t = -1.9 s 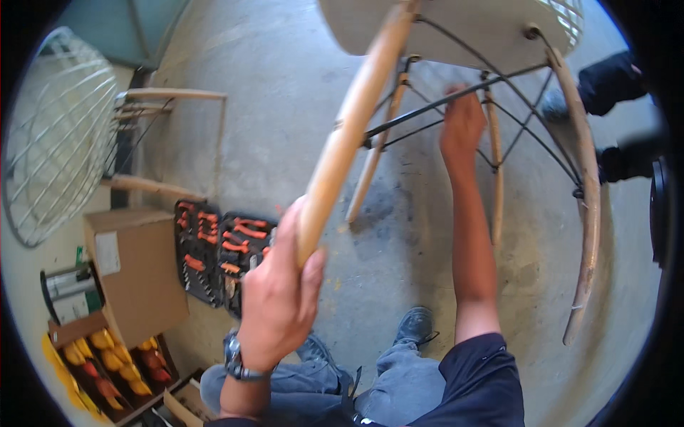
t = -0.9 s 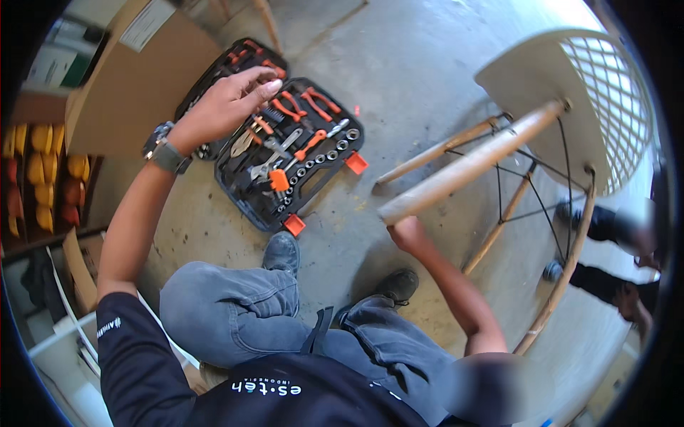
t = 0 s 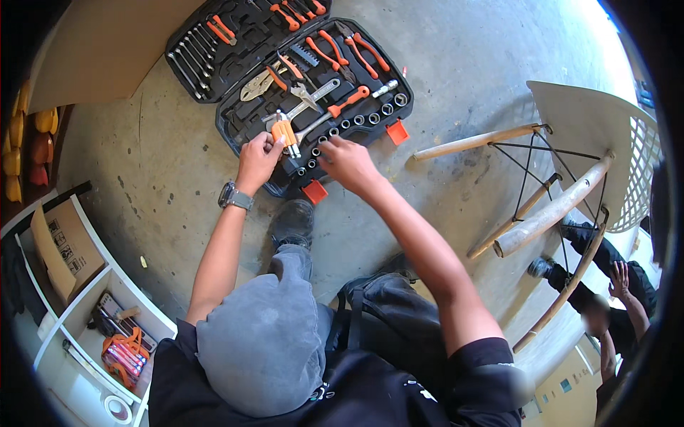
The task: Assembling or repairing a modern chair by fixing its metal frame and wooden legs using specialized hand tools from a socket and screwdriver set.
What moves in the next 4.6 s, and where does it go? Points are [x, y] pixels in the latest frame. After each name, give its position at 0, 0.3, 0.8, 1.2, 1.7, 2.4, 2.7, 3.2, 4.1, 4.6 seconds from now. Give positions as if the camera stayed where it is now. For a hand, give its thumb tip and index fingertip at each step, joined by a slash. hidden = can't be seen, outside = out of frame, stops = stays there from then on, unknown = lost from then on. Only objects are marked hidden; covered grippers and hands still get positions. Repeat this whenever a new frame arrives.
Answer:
silver combination wrench: [203, 41] [203, 41] [203, 41] [203, 41] [203, 41] [203, 41] [203, 41] [201, 37] [314, 74] [500, 206]
left hand: [283, 138]/[275, 148] [279, 139]/[274, 151] [288, 143]/[277, 154] [285, 140]/[259, 142] [309, 141]/[293, 133] [219, 54]/[221, 59] [218, 47]/[212, 56] [211, 48]/[202, 57] [282, 97]/[287, 108] [497, 141]/[482, 123]
right hand: [328, 158]/[333, 153] [306, 168]/[308, 164] [308, 167]/[312, 162] [304, 173]/[308, 166] [307, 172]/[310, 168] [301, 178]/[311, 170] [302, 182]/[311, 175] [297, 180]/[305, 174] [325, 118]/[312, 115] [477, 195]/[471, 178]

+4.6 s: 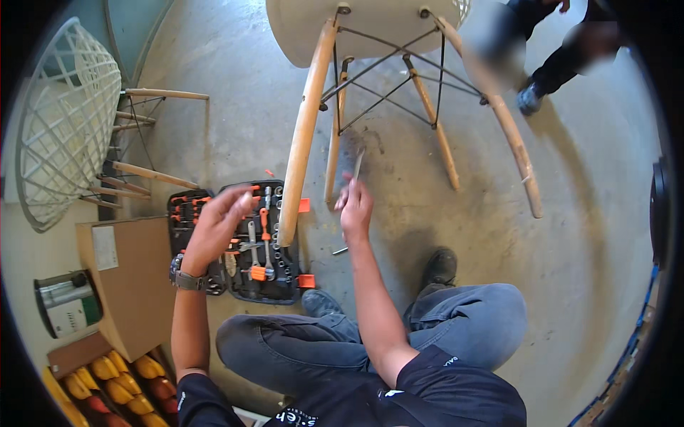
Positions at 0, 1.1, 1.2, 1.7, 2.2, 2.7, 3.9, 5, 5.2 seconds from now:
silver combination wrench: [357, 171] [343, 145] [323, 175] [242, 267] [195, 267] hidden hidden hidden hidden
silver combination wrench: [185, 274] [185, 274] [185, 274] [185, 274] [185, 274] [185, 274] hidden [250, 227] [248, 219]
left hand: [247, 201]/[254, 190] [307, 133]/[287, 104] [281, 152]/[274, 137] [228, 259]/[232, 256] [184, 265]/[188, 267] [188, 260]/[189, 263] [193, 270]/[195, 271] [235, 224]/[235, 224] [238, 214]/[238, 216]
right hand: [353, 180]/[341, 178] [340, 158]/[337, 152] [331, 183]/[326, 186] [282, 262]/[282, 251] [334, 248]/[335, 239] [331, 269]/[331, 261] [330, 273]/[330, 264] [264, 228]/[259, 232] [260, 230]/[254, 234]

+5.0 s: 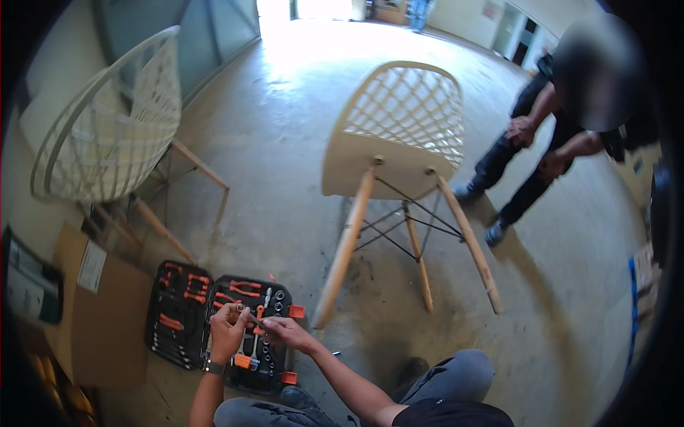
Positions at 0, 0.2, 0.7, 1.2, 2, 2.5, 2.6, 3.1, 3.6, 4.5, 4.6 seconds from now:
white lattice chair with wooden legs: [395, 176] [395, 176] [395, 176] [395, 176] [375, 205] [375, 207] [373, 209] [375, 213] stops
silver combination wrench: [252, 318] [257, 311] [264, 311] [333, 295] [326, 264] [334, 261] [333, 258] [312, 247] [317, 248] [337, 260] [336, 259]
left hand: [245, 311]/[244, 311] [258, 303]/[255, 305] [262, 298]/[262, 306] [299, 295]/[290, 283] [326, 283]/[315, 262] stops
right hand: [265, 322]/[257, 326] [266, 323]/[257, 325] [271, 321]/[265, 328] [326, 302]/[319, 310] [346, 271]/[336, 287] [349, 272]/[337, 290] [348, 267]/[336, 286] [312, 250]/[307, 254] [323, 253]/[324, 254] [344, 269]/[342, 288] [342, 271]/[339, 289]

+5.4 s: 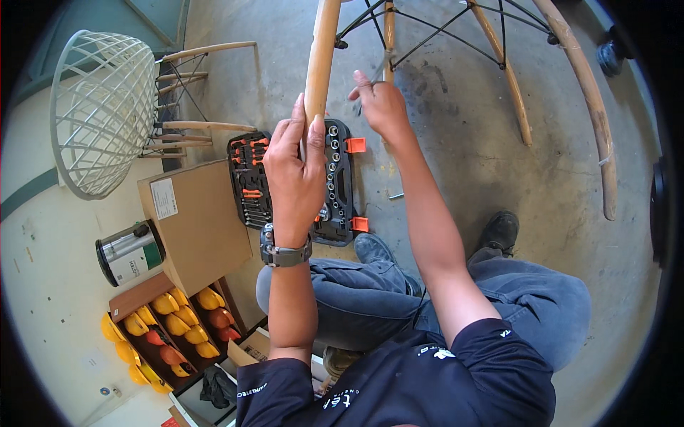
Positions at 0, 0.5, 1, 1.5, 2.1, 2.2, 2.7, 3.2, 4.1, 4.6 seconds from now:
white lattice chair with wooden legs: [411, 11] [420, 19] [421, 14] [415, 8] [419, 5] [417, 5] [423, 5] [420, 4] [434, 8] outside
silver combination wrench: [378, 73] [350, 96] [355, 75] [359, 86] [379, 58] [384, 73] [364, 75] [358, 74] [371, 41] [353, 69]
left hand: [318, 123]/[303, 98] [326, 120]/[312, 95] [325, 121]/[312, 98] [326, 121]/[312, 97] [325, 122]/[311, 98] [322, 124]/[307, 96] [329, 122]/[313, 99] [323, 122]/[310, 99] [332, 118]/[315, 91] [326, 120]/[313, 99]
right hand: [364, 74]/[363, 99] [340, 102]/[353, 118] [350, 104]/[360, 107] [342, 90]/[368, 107] [355, 35]/[350, 42] [357, 66]/[355, 88] [352, 89]/[359, 110] [342, 89]/[351, 116] [342, 22]/[345, 29] [341, 88]/[337, 107]

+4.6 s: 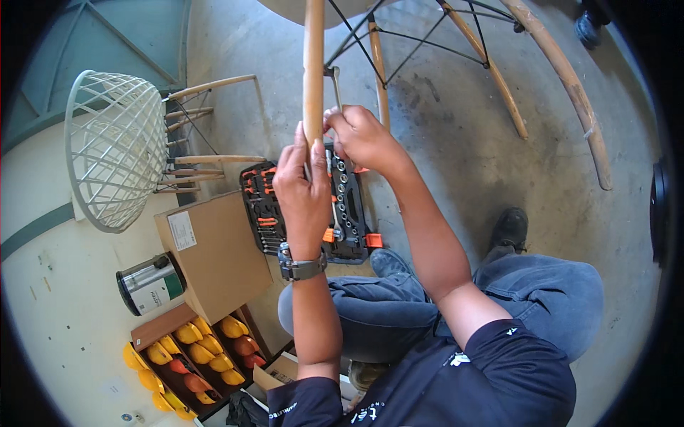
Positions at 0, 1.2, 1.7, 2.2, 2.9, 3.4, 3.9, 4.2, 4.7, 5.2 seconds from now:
white lattice chair with wooden legs: [390, 19] [379, 21] [386, 31] [390, 34] [389, 31] outside outside outside outside outside
silver combination wrench: [338, 96] [345, 105] [334, 98] [326, 78] [342, 60] [357, 78] [349, 54] [359, 43] [365, 41] [370, 39]
left hand: [318, 147]/[305, 129] [306, 145]/[292, 128] [309, 145]/[296, 123] [313, 144]/[300, 123] [306, 141]/[293, 119] [302, 159]/[297, 143] [305, 144]/[311, 142] [303, 146]/[308, 142] [308, 149]/[304, 138] [313, 136]/[299, 119]
right hand: [329, 115]/[328, 134] [342, 109]/[337, 125] [331, 118]/[333, 143] [313, 89]/[317, 92] [342, 54]/[336, 58] [324, 85]/[319, 100] [335, 66]/[332, 76] [322, 70]/[321, 77] [328, 84]/[327, 83] [338, 62]/[336, 70]

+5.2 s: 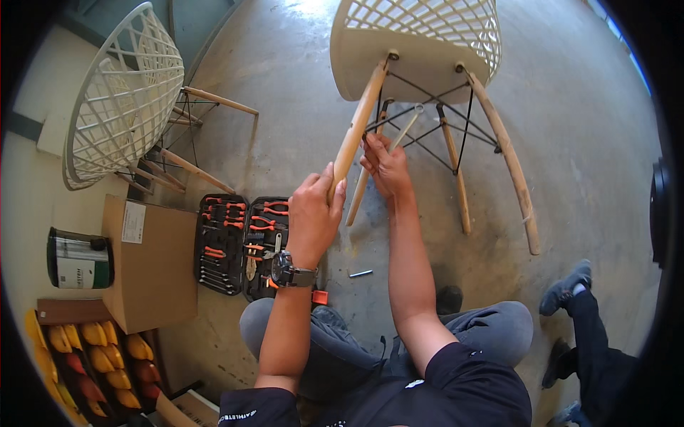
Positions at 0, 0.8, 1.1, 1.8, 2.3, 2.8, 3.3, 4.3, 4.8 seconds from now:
white lattice chair with wooden legs: [419, 75] [422, 88] [404, 82] [387, 82] [286, 225] [393, 88] [424, 112] [418, 119] [415, 127]
silver combination wrench: [405, 128] [405, 130] [405, 131] hidden hidden hidden [365, 165] [363, 154] [340, 152]
left hand: [342, 182]/[333, 164] [375, 134]/[365, 133] [371, 129]/[368, 120] [373, 117]/[367, 117] [231, 257]/[236, 251] [349, 145]/[352, 135] [361, 118]/[354, 146] stops
right hand: [374, 134]/[368, 140] [372, 145]/[365, 135] [373, 145]/[368, 136] [266, 211]/[266, 210] [255, 285]/[260, 290] [355, 191]/[349, 202] [356, 187]/[351, 198] [354, 172]/[367, 183] [327, 172]/[328, 175]

